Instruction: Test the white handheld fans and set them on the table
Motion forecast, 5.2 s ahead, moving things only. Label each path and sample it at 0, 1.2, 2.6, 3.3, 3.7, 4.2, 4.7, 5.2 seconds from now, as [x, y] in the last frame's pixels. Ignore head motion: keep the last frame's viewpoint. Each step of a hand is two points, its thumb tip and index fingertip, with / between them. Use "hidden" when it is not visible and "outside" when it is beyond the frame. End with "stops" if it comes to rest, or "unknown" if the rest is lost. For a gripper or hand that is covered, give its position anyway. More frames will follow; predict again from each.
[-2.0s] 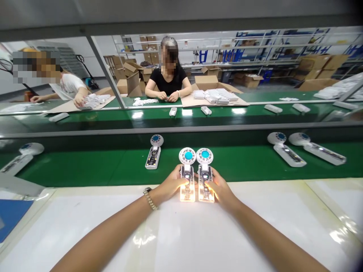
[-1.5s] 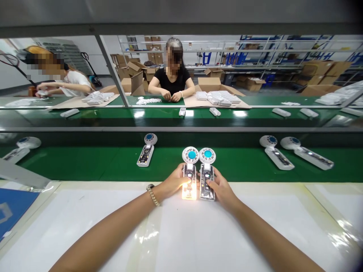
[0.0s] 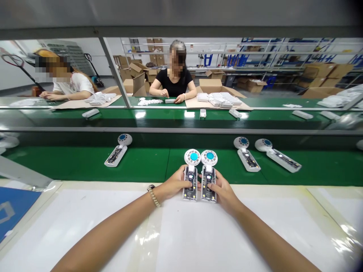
white handheld fan with blue center: [191, 176] [195, 183] [155, 163] [125, 169] stops
white handheld fan with blue center: [209, 177] [213, 188] [210, 163] stops
white handheld fan with blue center: [247, 155] [247, 155] [247, 155] [183, 156] [187, 163] [199, 171] stops
white handheld fan with blue center: [278, 156] [278, 156] [221, 155] [253, 159] [231, 167] [221, 172] stops
left hand: [196, 185]/[194, 169] [194, 186]/[199, 173] [159, 155]/[155, 146] [188, 155]/[181, 155] [195, 166]/[186, 154] [201, 176]/[199, 166] stops
right hand: [207, 182]/[207, 168] [215, 179]/[205, 178] [223, 161]/[229, 165] [242, 161]/[242, 155] [228, 164]/[226, 157] [219, 174]/[218, 164] stops

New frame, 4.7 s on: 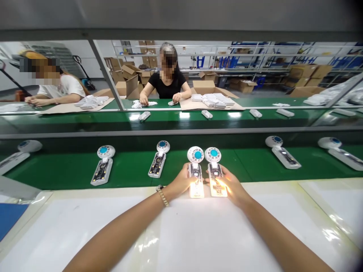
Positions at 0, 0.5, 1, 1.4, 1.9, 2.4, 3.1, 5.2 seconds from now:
white handheld fan with blue center: [196, 173] [196, 173] [196, 173] [195, 172] [195, 172] [195, 172] [195, 173] [145, 156]
white handheld fan with blue center: [216, 173] [216, 173] [216, 173] [216, 172] [216, 172] [216, 172] [216, 172] [211, 164]
white handheld fan with blue center: [282, 153] [282, 153] [282, 153] [282, 153] [282, 153] [282, 153] [282, 153] [182, 154]
left hand: [200, 177]/[196, 166] [200, 178]/[196, 167] [201, 181]/[197, 167] [199, 182]/[196, 167] [199, 182]/[196, 167] [199, 182]/[196, 167] [200, 182]/[196, 167] [181, 163]/[180, 157]
right hand: [215, 176]/[212, 165] [215, 175]/[213, 165] [215, 178]/[214, 166] [215, 178]/[213, 165] [215, 179]/[214, 164] [215, 179]/[213, 165] [214, 179]/[213, 165] [254, 163]/[253, 161]

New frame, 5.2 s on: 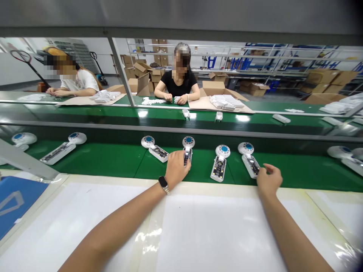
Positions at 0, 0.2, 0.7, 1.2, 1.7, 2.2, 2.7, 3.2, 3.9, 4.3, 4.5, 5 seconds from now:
white handheld fan with blue center: [188, 152] [184, 152] [179, 151] [183, 152] [200, 167] [203, 174] stops
white handheld fan with blue center: [250, 160] [245, 160] [235, 162] [236, 165] [221, 173] stops
left hand: [187, 160]/[186, 155] [187, 160]/[183, 155] [182, 159]/[173, 149] [196, 164]/[192, 157] [208, 171]/[201, 162] [204, 179]/[201, 169] [204, 179]/[201, 168] [205, 180]/[201, 168] [204, 182]/[201, 168] [204, 182]/[201, 168] [204, 182]/[201, 168] [205, 175]/[202, 167]
right hand: [261, 167]/[260, 165] [249, 164]/[254, 168] [239, 166]/[242, 165] [229, 173]/[230, 165] [221, 175]/[220, 165] [219, 179]/[217, 166] [218, 178]/[217, 166] [218, 178]/[218, 165] [218, 184]/[218, 166] [216, 179]/[216, 166] [216, 179]/[216, 166] [218, 182]/[218, 168]

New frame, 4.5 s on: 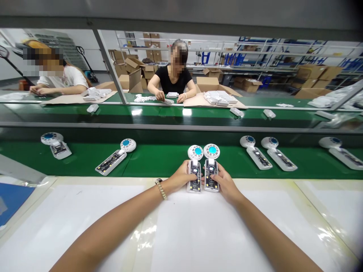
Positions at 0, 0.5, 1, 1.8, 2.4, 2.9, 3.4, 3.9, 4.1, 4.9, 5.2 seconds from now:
white handheld fan with blue center: [195, 169] [193, 168] [177, 183] [47, 154] stops
white handheld fan with blue center: [212, 168] [211, 170] [211, 181] [164, 153] stops
white handheld fan with blue center: [256, 153] [256, 153] [256, 153] [256, 153] [256, 153] [198, 151] [203, 158] [192, 164] [189, 163] stops
white handheld fan with blue center: [278, 154] [278, 154] [278, 154] [278, 154] [223, 151] [235, 147] [234, 152] [209, 158] [204, 157] stops
left hand: [198, 178]/[195, 164] [198, 171]/[195, 163] [196, 159]/[198, 169] [189, 168]/[193, 155] [194, 175]/[202, 168] [199, 159]/[196, 156] [204, 160]/[200, 153] [194, 169]/[193, 161] [194, 170]/[193, 161] [195, 169]/[193, 159] [196, 169]/[194, 159]
right hand: [209, 174]/[209, 162] [211, 177]/[211, 163] [222, 158]/[211, 174] [249, 151]/[251, 147] [223, 154]/[231, 150] [230, 150]/[229, 147] [219, 155]/[222, 144] [210, 163]/[211, 153] [207, 164]/[209, 153] stops

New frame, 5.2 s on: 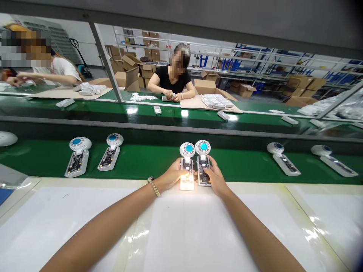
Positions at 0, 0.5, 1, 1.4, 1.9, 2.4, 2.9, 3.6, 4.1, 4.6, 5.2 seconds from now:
white handheld fan with blue center: [187, 166] [187, 166] [186, 166] [185, 166] [185, 166] [186, 165] [188, 170] [186, 170] [187, 169] [188, 169] [161, 158]
white handheld fan with blue center: [204, 163] [203, 164] [203, 163] [202, 164] [202, 164] [203, 164] [210, 170] [237, 160] [230, 162] [233, 164] [231, 165]
left hand: [192, 172]/[190, 162] [191, 173]/[189, 162] [192, 174]/[188, 162] [191, 174]/[188, 161] [191, 174]/[187, 161] [191, 171]/[188, 160] [193, 175]/[192, 162] [189, 179]/[193, 160] [191, 179]/[192, 157] [192, 179]/[193, 156] [158, 137]/[164, 146]
right hand: [203, 167]/[206, 156] [203, 167]/[205, 156] [202, 170]/[205, 156] [202, 170]/[205, 156] [201, 170]/[204, 156] [203, 171]/[204, 157] [210, 162]/[205, 162] [239, 155]/[235, 150] [246, 153]/[229, 154] [249, 155]/[230, 157] [241, 152]/[227, 156]

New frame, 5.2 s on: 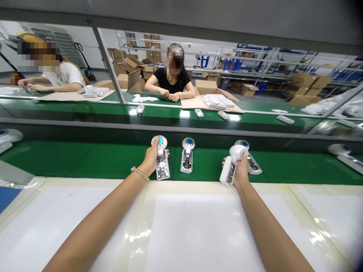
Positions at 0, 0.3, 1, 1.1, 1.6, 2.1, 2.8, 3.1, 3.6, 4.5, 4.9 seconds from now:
white handheld fan with blue center: [162, 158] [159, 153] [132, 155] stops
white handheld fan with blue center: [232, 165] [209, 158] [190, 158] stops
white handheld fan with blue center: [187, 156] [187, 156] [165, 152] [165, 153] [159, 145] [192, 165] [190, 167] stops
white handheld fan with blue center: [249, 158] [249, 158] [227, 156] [226, 156] [216, 156] [208, 163] [207, 164] stops
left hand: [159, 138]/[165, 147] [161, 146]/[154, 143] [169, 152]/[169, 151] [168, 152]/[163, 151] [170, 148]/[162, 145] [193, 170]/[191, 160] [192, 174]/[190, 163] [193, 174]/[191, 163] [192, 171]/[188, 161] [193, 173]/[189, 162] [194, 175]/[190, 163]
right hand: [243, 152]/[228, 156] [213, 161]/[217, 154] [235, 158]/[233, 157] [228, 158]/[229, 158] [219, 157]/[221, 155] [205, 165]/[207, 157] [205, 169]/[204, 160] stops

